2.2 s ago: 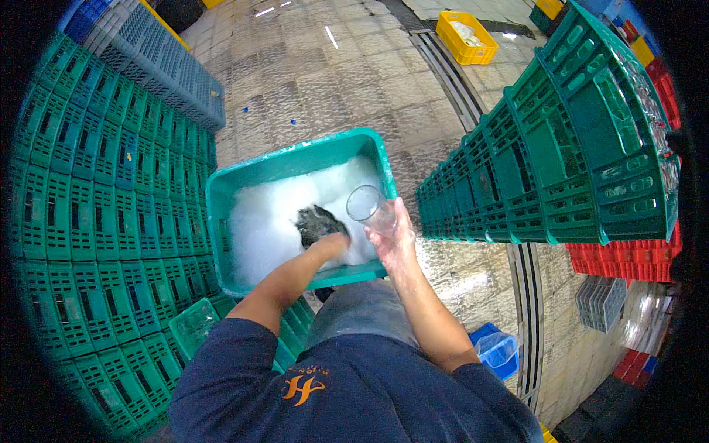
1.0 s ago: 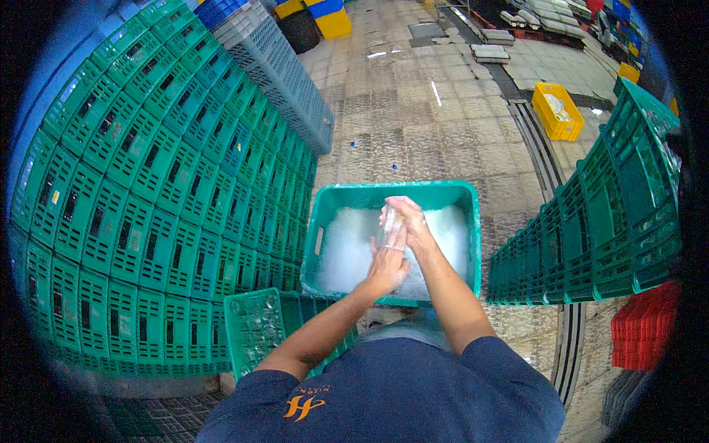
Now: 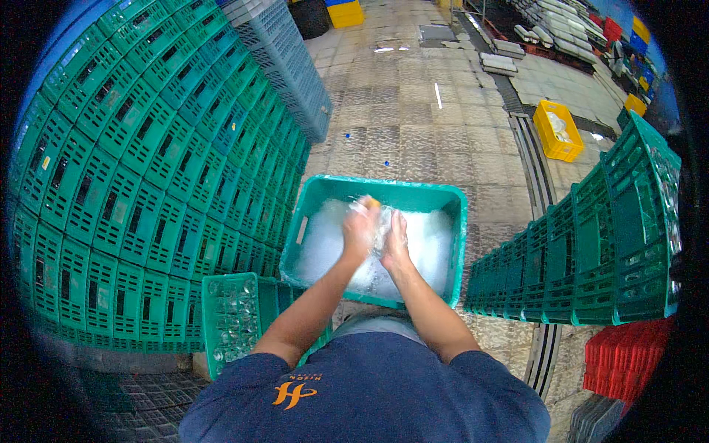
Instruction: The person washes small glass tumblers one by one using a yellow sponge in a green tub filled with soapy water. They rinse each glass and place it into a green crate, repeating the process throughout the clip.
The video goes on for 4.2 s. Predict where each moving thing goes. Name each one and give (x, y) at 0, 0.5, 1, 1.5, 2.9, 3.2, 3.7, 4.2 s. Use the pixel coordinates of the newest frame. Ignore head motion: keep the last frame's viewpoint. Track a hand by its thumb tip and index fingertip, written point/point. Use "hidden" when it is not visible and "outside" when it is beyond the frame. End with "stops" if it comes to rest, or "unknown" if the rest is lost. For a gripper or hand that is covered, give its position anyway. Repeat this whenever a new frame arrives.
yellow sponge: (371, 205) (383, 201) (374, 200) (397, 217) (256, 348) (248, 371) (240, 377) (254, 311)
clear glass tumbler: (381, 229) (389, 227) (372, 238) (400, 222) (262, 363) (259, 372) (259, 372) hidden
clear glass tumbler: hidden hidden hidden hidden (255, 332) (265, 329) (256, 330) (285, 299)
left hand: (378, 208)/(371, 204) (389, 220)/(389, 210) (380, 196)/(376, 203) (382, 211)/(387, 212) (265, 351)/(254, 348) (251, 371)/(246, 370) (241, 377)/(241, 374) (262, 314)/(252, 305)
right hand: (397, 213)/(392, 209) (411, 206)/(387, 205) (386, 207)/(384, 210) (408, 204)/(393, 207) (261, 335)/(252, 331) (260, 332)/(263, 326) (258, 331)/(250, 323) (289, 287)/(288, 285)

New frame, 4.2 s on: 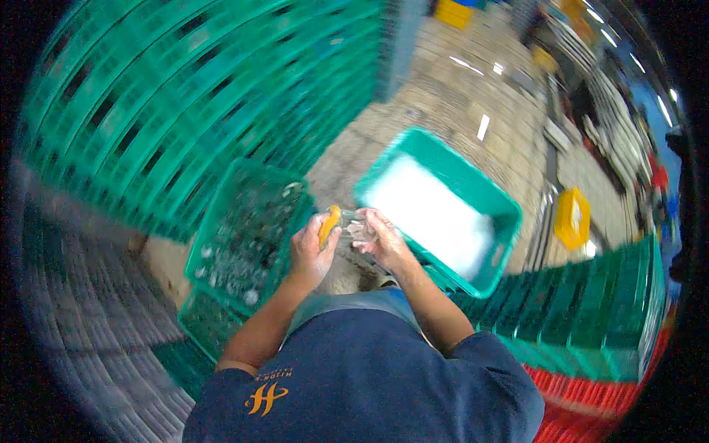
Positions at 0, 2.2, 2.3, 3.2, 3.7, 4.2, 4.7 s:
yellow sponge: (329, 224) hidden hidden (476, 206) (461, 179) (464, 198) (460, 198)
clear glass tumbler: (353, 225) (460, 196) (460, 194) (466, 205) (446, 204) (464, 202) (461, 207)
left hand: (338, 230)/(331, 216) (463, 225)/(476, 201) (466, 216)/(482, 194) (475, 199)/(477, 185) (463, 172)/(461, 174) (459, 203)/(457, 197) (466, 200)/(467, 198)
right hand: (370, 214)/(360, 213) (473, 179)/(468, 178) (476, 182)/(472, 180) (485, 197)/(465, 193) (470, 190)/(448, 183) (478, 193)/(471, 193) (475, 200)/(464, 197)

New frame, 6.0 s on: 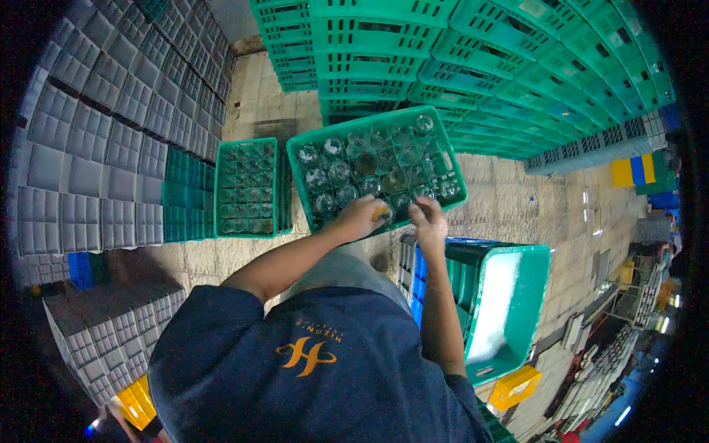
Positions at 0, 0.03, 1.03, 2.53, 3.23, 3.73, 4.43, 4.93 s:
yellow sponge: (379, 212) (376, 208) (293, 202) hidden hidden hidden (529, 309) (530, 314)
clear glass tumbler: (364, 165) (364, 165) (366, 163) (495, 365) (524, 348) (522, 325) (508, 323) (515, 323)
left hand: (380, 224)/(381, 208) (377, 221)/(378, 206) (305, 207)/(300, 200) (467, 287)/(470, 287) (528, 343)/(534, 340) (498, 328)/(512, 323) (530, 319)/(523, 310) (520, 326)/(528, 316)
right hand: (415, 210)/(422, 202) (405, 206)/(413, 195) (367, 190)/(369, 175) (491, 371)/(490, 361) (525, 349)/(523, 342) (534, 317)/(532, 313) (520, 313)/(522, 306) (522, 327)/(521, 308)

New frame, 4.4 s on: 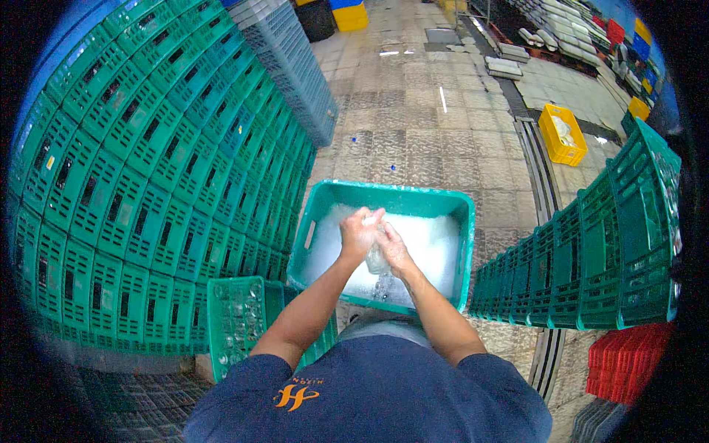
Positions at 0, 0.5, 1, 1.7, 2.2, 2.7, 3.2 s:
yellow sponge: (371, 218) (382, 213) (377, 204) (389, 234) (390, 241) (229, 336) (242, 326)
clear glass tumbler: (377, 253) (393, 233) (382, 243) (400, 228) (398, 250) (247, 327) (251, 336)
left hand: (383, 216)/(374, 224) (393, 229)/(387, 214) (378, 215)/(383, 208) (384, 228)/(379, 219) (394, 257)/(386, 241) (237, 333)/(235, 329) (251, 335)/(242, 327)
right hand: (376, 229)/(378, 219) (412, 213)/(390, 213) (398, 210)/(367, 216) (411, 214)/(399, 218) (399, 230)/(384, 235) (337, 265)/(339, 269) (273, 298)/(278, 299)

